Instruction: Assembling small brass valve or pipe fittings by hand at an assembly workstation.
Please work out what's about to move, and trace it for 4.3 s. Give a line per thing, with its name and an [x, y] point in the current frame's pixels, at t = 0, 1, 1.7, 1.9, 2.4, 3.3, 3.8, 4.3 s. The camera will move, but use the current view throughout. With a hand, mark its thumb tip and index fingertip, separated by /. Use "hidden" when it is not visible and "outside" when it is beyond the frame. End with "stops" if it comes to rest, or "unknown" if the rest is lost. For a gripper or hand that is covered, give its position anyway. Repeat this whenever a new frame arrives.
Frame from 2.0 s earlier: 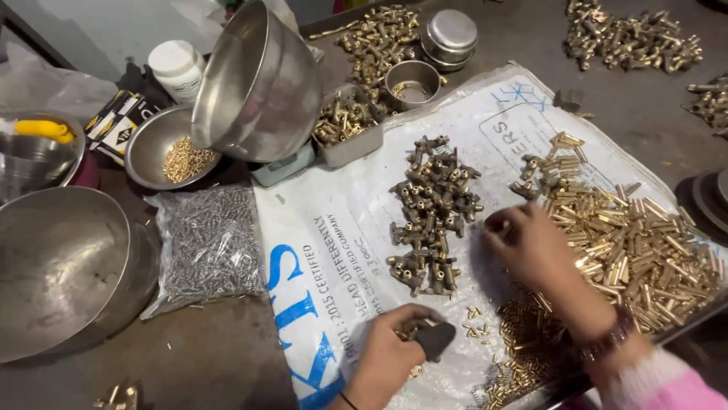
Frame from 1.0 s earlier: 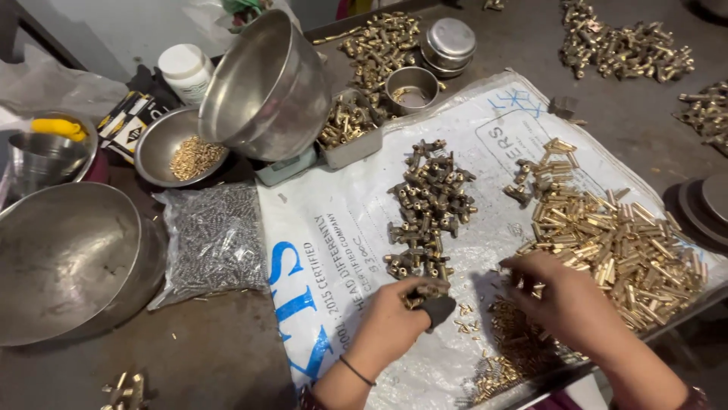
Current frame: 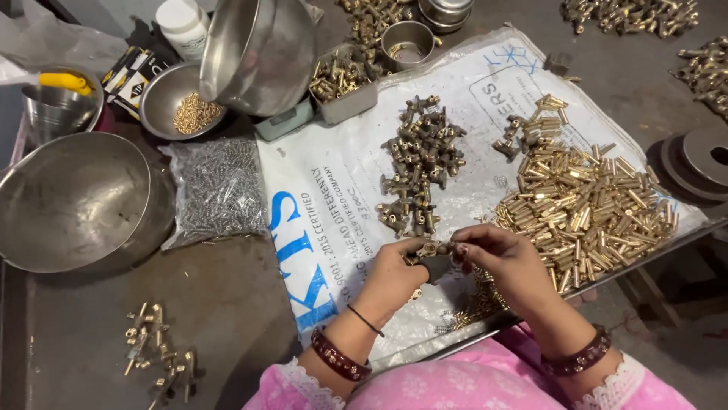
handful of brass valve fittings: [428, 252] [424, 263] [412, 251] [413, 254] [425, 265] [414, 283] [405, 273] [405, 278]
left hand: [439, 267]/[444, 251] [439, 274]/[443, 264] [428, 261]/[432, 250] [427, 258]/[428, 252] [441, 279]/[440, 269] [424, 256]/[441, 263] [411, 234]/[425, 262] [406, 244]/[425, 247]
right hand: [466, 254]/[457, 243] [463, 264]/[455, 258] [505, 198]/[501, 181] [529, 199]/[526, 183] [453, 244]/[441, 233] [459, 241]/[454, 229] [455, 260]/[453, 250] [426, 258]/[427, 247]

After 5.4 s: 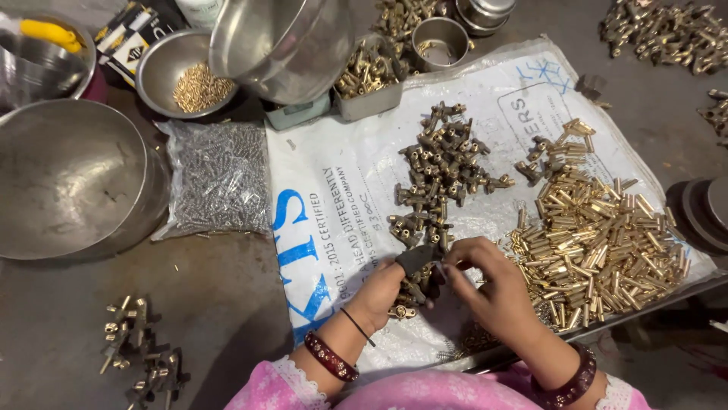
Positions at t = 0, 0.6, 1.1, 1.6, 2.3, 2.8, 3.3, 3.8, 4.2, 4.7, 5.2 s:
handful of brass valve fittings: [412, 290] [427, 280] [401, 280] [405, 292] [406, 287] [404, 292] hidden hidden hidden hidden hidden
flanged brass valve fitting: hidden hidden hidden hidden hidden hidden [500, 181] [477, 220] [409, 258] [429, 278] [424, 279]
left hand: [416, 258]/[434, 269] [443, 288]/[440, 271] [408, 237]/[424, 266] [413, 251]/[425, 282] [412, 246]/[427, 276] [406, 257]/[423, 263] [280, 298]/[280, 281] [429, 269]/[415, 229] [419, 272]/[419, 264] [431, 296]/[448, 280] [428, 300]/[445, 280]
right hand: [447, 274]/[451, 263] [466, 250]/[446, 270] [481, 295]/[475, 283] [479, 273]/[472, 257] [466, 280]/[456, 264] [431, 283]/[433, 271] [488, 197]/[492, 176] [475, 222]/[472, 203] [503, 259]/[502, 248] [484, 265]/[487, 252] [445, 276]/[446, 267]

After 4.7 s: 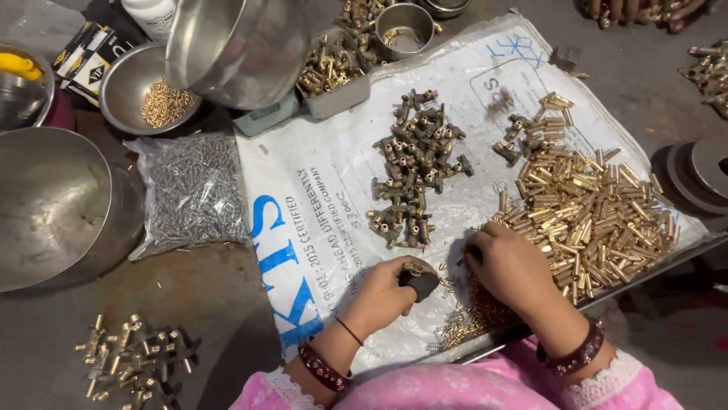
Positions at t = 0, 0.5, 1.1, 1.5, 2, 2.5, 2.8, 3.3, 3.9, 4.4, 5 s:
flanged brass valve fitting: [412, 272] [408, 274] [412, 275] [415, 273] [415, 275] [411, 276] [414, 278] [402, 280] [393, 267] [392, 282] [401, 293]
left hand: [416, 291]/[431, 273] [413, 295]/[429, 273] [427, 290]/[429, 282] [417, 293]/[432, 271] [424, 295]/[424, 285] [422, 296]/[429, 288] [430, 296]/[426, 287] [401, 258]/[418, 278] [391, 238]/[404, 264] [391, 252]/[406, 263] [413, 270]/[420, 293]
right hand: [465, 255]/[468, 241] [424, 270]/[424, 261] [494, 194]/[509, 187] [465, 245]/[462, 237] [433, 264]/[423, 257] [421, 271]/[414, 260] [426, 269]/[423, 260] [435, 264]/[432, 252] [426, 258]/[431, 249] [408, 276]/[408, 261] [422, 228]/[422, 214]

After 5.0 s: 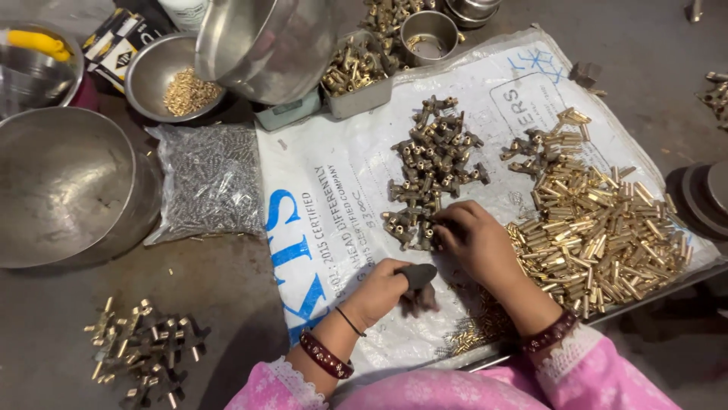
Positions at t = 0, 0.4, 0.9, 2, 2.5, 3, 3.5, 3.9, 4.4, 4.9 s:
flanged brass valve fitting: [432, 233] [428, 252] [415, 269] [423, 280] [422, 277] [427, 276] [422, 283] [411, 292] [408, 287] [404, 283]
left hand: [425, 272]/[430, 296] [411, 287]/[433, 263] [424, 286]/[441, 271] [443, 297]/[448, 285] [432, 296]/[446, 284] [435, 296]/[438, 281] [444, 302]/[444, 286] [430, 268]/[436, 291] [417, 258]/[430, 277] [407, 246]/[420, 270]
right hand: [437, 230]/[437, 217] [442, 257]/[435, 240] [462, 305]/[448, 289] [535, 197]/[543, 186] [499, 214]/[496, 204] [451, 261]/[438, 248] [442, 275]/[439, 256] [466, 262]/[464, 248] [449, 281]/[451, 266] [429, 277]/[427, 264]

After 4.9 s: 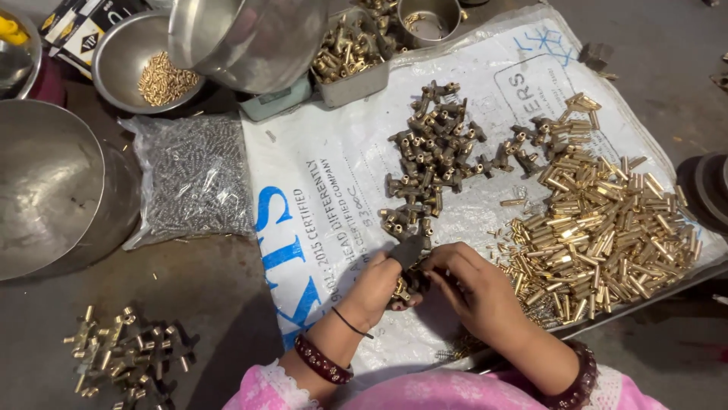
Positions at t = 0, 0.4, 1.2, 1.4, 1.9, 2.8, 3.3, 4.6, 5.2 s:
flanged brass valve fitting: hidden [426, 227] [435, 231] [439, 270] [427, 279] [426, 282] [432, 279] [424, 272] [421, 281]
left hand: [409, 245]/[422, 270] [412, 254]/[426, 269] [432, 298]/[439, 306] [440, 297]/[443, 264] [447, 300]/[449, 280] [439, 301]/[438, 295] [441, 296]/[450, 285] [425, 292]/[440, 278] [425, 300]/[439, 277]
right hand: [432, 279]/[430, 267] [434, 276]/[433, 265] [444, 234]/[441, 221] [461, 253]/[452, 245] [538, 233]/[534, 220] [457, 298]/[464, 278] [494, 260]/[493, 244] [459, 294]/[449, 269] [446, 291]/[446, 280]

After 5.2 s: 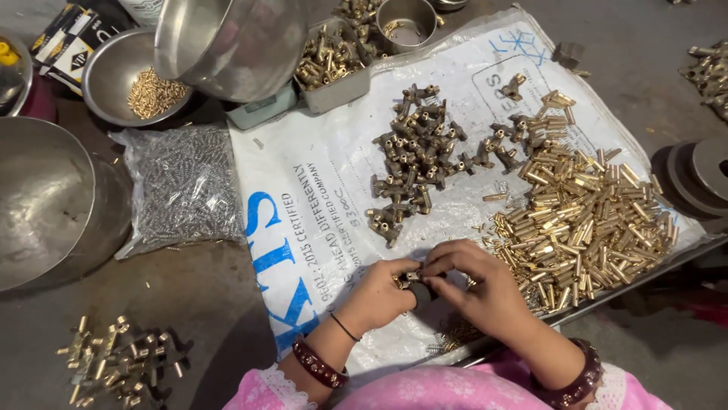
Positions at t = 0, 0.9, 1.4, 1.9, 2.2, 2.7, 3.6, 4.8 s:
flanged brass valve fitting: [409, 278] [418, 273] [408, 283] [397, 296] [396, 282] [397, 287] hidden hidden
flanged brass valve fitting: hidden [462, 165] [462, 165] [462, 165] [462, 165] [462, 165] [452, 193] [416, 267]
left hand: [414, 296]/[427, 273] [423, 290]/[431, 269] [424, 279]/[435, 288] [408, 264]/[421, 278] [398, 243]/[417, 269] [401, 252]/[419, 259] [417, 279]/[431, 274] [423, 281]/[422, 252]
right hand: [430, 285]/[430, 273] [439, 258]/[432, 248] [435, 280]/[430, 262] [445, 287]/[437, 271] [443, 289]/[440, 275] [420, 275]/[421, 263] [463, 207]/[454, 182] [444, 266]/[444, 249]

